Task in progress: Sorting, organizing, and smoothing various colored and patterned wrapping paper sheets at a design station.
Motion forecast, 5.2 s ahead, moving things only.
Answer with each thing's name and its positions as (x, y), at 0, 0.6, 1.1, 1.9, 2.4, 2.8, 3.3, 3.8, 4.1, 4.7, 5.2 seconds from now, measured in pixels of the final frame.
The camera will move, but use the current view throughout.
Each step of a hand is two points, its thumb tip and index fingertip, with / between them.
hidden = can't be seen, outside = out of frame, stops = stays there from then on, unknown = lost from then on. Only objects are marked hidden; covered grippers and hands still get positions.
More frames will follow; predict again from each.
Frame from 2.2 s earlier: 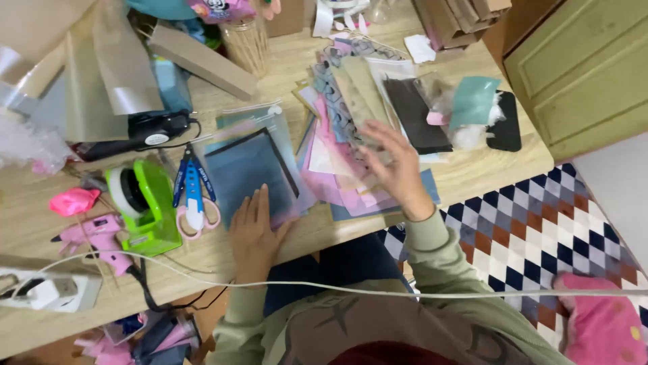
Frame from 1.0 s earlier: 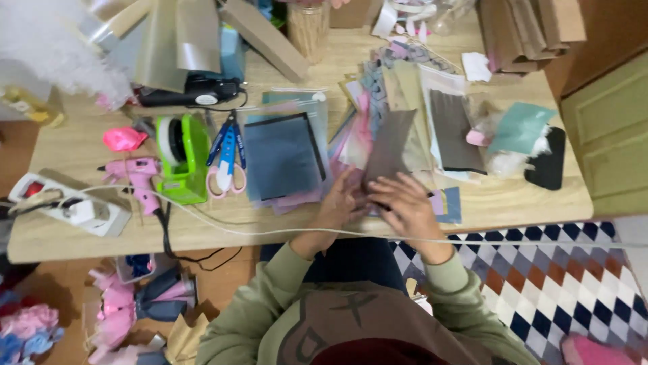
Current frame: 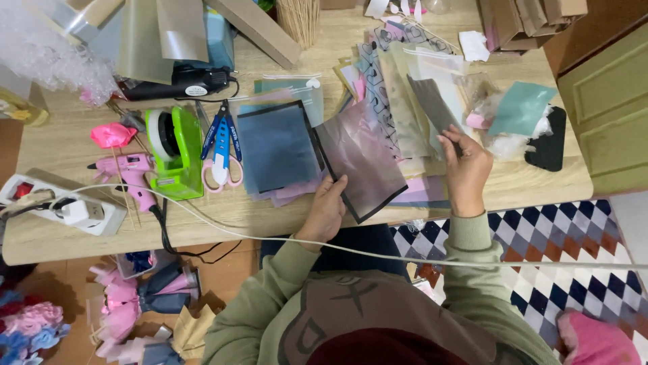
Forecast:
black-bordered grey sheet: (359, 162) (356, 157) (362, 158) (371, 160) (406, 142) (397, 138) (390, 139) (382, 142) (375, 127) (299, 110) (313, 121)
black-edged grey sheet: (435, 106) (357, 151) (362, 154) (370, 159) (405, 140) (395, 136) (388, 138) (380, 141) (374, 126) (296, 107) hidden
blue-topped stack of sheets: (278, 148) (278, 148) (278, 148) (278, 148) (276, 143) (260, 132) (267, 138) (276, 140) (256, 132) (270, 132) (279, 140)
left hand: (345, 176)/(349, 168) (354, 178)/(357, 173) (358, 193)/(366, 178) (318, 173)/(292, 138) (286, 182)/(290, 155) (253, 164)/(258, 152) (254, 166)/(256, 156) (294, 179)/(279, 143) (269, 168)/(257, 150) (297, 175)/(284, 146) (309, 170)/(296, 147)
right hand: (438, 137)/(442, 133) (349, 205)/(352, 196) (370, 183)/(365, 184) (393, 175)/(398, 150) (421, 166)/(432, 144) (412, 158)/(423, 135) (409, 160)/(419, 138) (396, 159)/(407, 135) (396, 147)/(405, 125) (315, 153)/(302, 113) (473, 307)/(436, 314)

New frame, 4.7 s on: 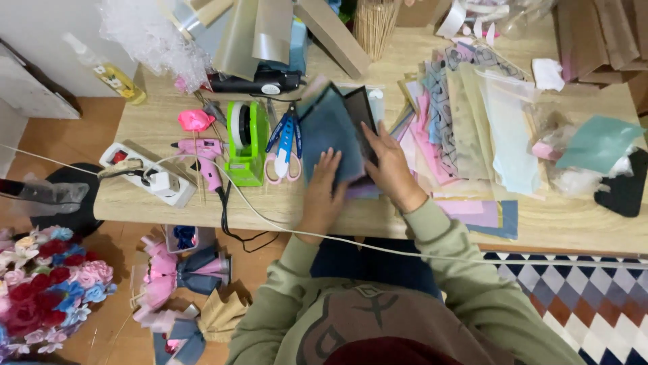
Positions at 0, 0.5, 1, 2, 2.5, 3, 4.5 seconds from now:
black-bordered grey sheet: (358, 120) (370, 132) (370, 132) (370, 132) (370, 132) (370, 132) (362, 120)
pale blue sheet: (510, 132) (510, 132) (510, 132) (510, 132) (505, 126) (443, 157) (482, 165)
left hand: (347, 181)/(340, 152) (359, 178)/(350, 155) (356, 180)/(348, 157) (361, 190)/(385, 159) (382, 203)/(386, 189) (420, 181)/(406, 146) (345, 174)/(346, 157)
right hand: (366, 163)/(361, 123) (534, 334)/(486, 338) (505, 147)/(438, 138) (386, 207)/(388, 163) (498, 156)/(497, 142) (406, 186)/(407, 189) (472, 194)/(494, 165)

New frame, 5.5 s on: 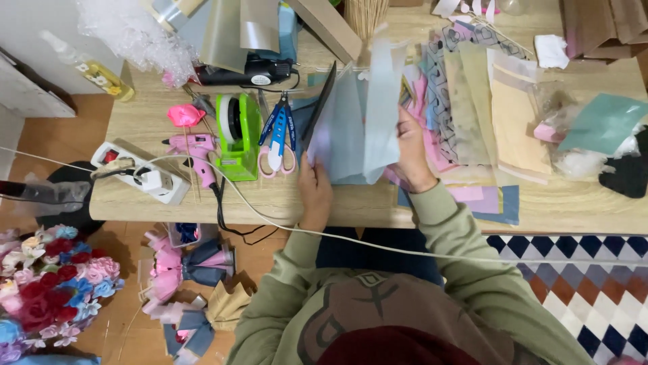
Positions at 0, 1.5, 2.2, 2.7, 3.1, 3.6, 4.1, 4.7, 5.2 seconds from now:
cream sheet with clear border: (518, 117) (518, 117) (518, 117) (518, 117) (503, 120) (404, 152) (462, 170) (479, 149) (465, 144)
blue-topped stack of sheets: (316, 120) (332, 134) (336, 132) (336, 132) (336, 132) (336, 132) (336, 132) (330, 128) (327, 110)
left hand: (318, 162)/(311, 145) (349, 172)/(362, 147) (376, 180)/(369, 154) (382, 184)/(373, 162) (389, 192)/(388, 176) (392, 172)/(392, 156) (380, 173)/(369, 146) (346, 166)/(345, 142) (316, 147)/(322, 136)
right hand: (365, 131)/(379, 102) (365, 153)/(379, 93) (394, 185)/(386, 154) (508, 171)/(512, 143) (490, 161)/(506, 153) (389, 214)/(399, 200) (477, 181)/(496, 160) (489, 181)/(507, 161) (475, 172)/(493, 151)

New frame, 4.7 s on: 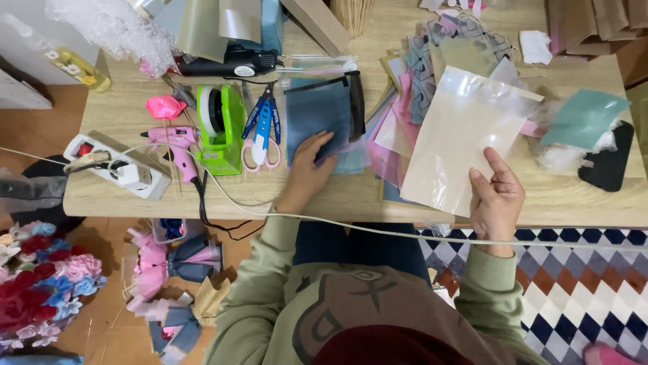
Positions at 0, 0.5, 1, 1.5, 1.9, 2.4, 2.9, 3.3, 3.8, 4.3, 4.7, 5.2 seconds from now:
black-bordered grey sheet: (355, 104) (354, 101) (352, 98) (350, 95) (350, 92) (355, 101) (351, 92) hidden hidden hidden hidden hidden
cream sheet with clear border: (466, 142) (453, 136) (420, 133) (419, 139) (424, 140) (423, 141) (431, 144) (430, 145) (426, 145) (367, 107) (331, 109) (346, 101)
blue-topped stack of sheets: (318, 120) (314, 101) (314, 102) (316, 112) (316, 110) (316, 117) (315, 114) (303, 98) (301, 95) (304, 92) (275, 84) (309, 104)
left hand: (334, 158)/(333, 134) (303, 139)/(309, 127) (309, 137)/(306, 123) (327, 152)/(315, 126) (323, 149)/(315, 127) (336, 150)/(318, 123) (327, 150)/(327, 128) (294, 142)/(300, 138) (296, 147)/(301, 124) (307, 153)/(305, 123) (288, 149)/(280, 129) (319, 151)/(327, 138)
right hand: (474, 173)/(493, 153) (461, 164)/(479, 143) (437, 155)/(450, 134) (438, 157)/(451, 135) (444, 159)/(456, 139) (442, 160)/(456, 140) (451, 164)/(464, 144) (450, 166)/(463, 146) (446, 164)/(459, 144) (394, 124)/(402, 101) (343, 132)/(354, 97) (332, 136)/(341, 97)

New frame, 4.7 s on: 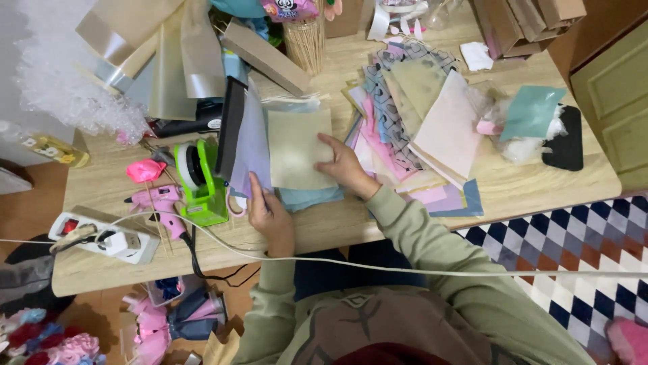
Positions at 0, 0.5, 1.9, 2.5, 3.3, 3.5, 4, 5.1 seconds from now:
black-bordered grey sheet: hidden hidden (318, 138) (318, 138) (318, 138) (309, 130) (309, 149) (309, 149)
cream sheet with clear border: (301, 147) (314, 137) hidden hidden hidden hidden hidden hidden
pale pink gold-striped sheet: (449, 127) (449, 127) (389, 161) (415, 149) (411, 144) (406, 141) (396, 136) (382, 144)
blue-topped stack of sheets: (241, 137) (276, 149) (284, 157) (284, 157) (279, 156) (275, 153) (279, 163) (279, 163)
left hand: (264, 194)/(252, 176) (294, 190)/(299, 176) (373, 192)/(369, 173) (369, 207)/(351, 168) (296, 197)/(310, 166) (285, 197)/(294, 162) (334, 211)/(308, 166) (358, 159)/(352, 152)
right hand: (316, 166)/(319, 133) (305, 172)/(307, 135) (393, 230)/(388, 226) (430, 186)/(440, 164) (422, 175)/(435, 148) (417, 167)/(429, 140) (423, 156)/(412, 129) (399, 170)/(407, 146)

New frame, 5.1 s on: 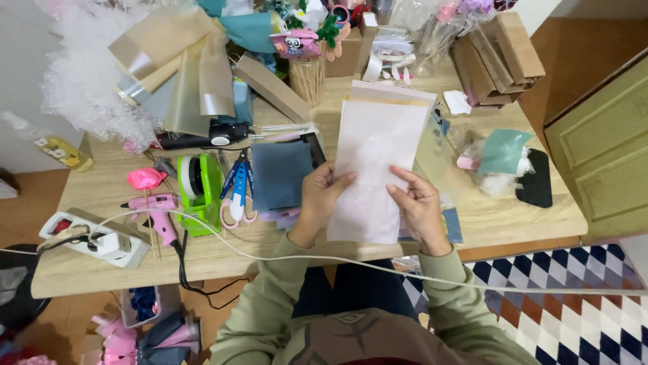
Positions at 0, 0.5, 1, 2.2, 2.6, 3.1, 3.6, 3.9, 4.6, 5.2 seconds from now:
black-bordered grey sheet: (316, 150) (316, 150) (313, 156) (307, 151) (322, 165) stops
pale pink gold-striped sheet: (378, 164) (413, 163) (402, 191) (321, 178) (305, 128) hidden hidden hidden hidden hidden
translucent yellow sheet: (433, 162) (433, 162) (433, 162) (433, 162) (433, 162) (425, 136) (424, 125) (359, 162) (379, 173) (390, 181)
left hand: (355, 175)/(350, 168) (329, 226)/(315, 179) (292, 210)/(305, 179) (287, 203)/(298, 181) (298, 207)/(311, 189) (328, 229)/(315, 196) (377, 219)/(371, 197) (356, 204)/(350, 181) (316, 241)/(311, 189) (318, 217)/(297, 188)
right hand: (392, 189)/(400, 168) (424, 186)/(434, 164) (416, 191)/(423, 169) (310, 182)/(305, 164) (328, 185)/(330, 149) (434, 187)/(437, 168) (425, 191)/(421, 171) (376, 220)/(376, 204) (411, 204)/(417, 182) (420, 204)/(430, 182)

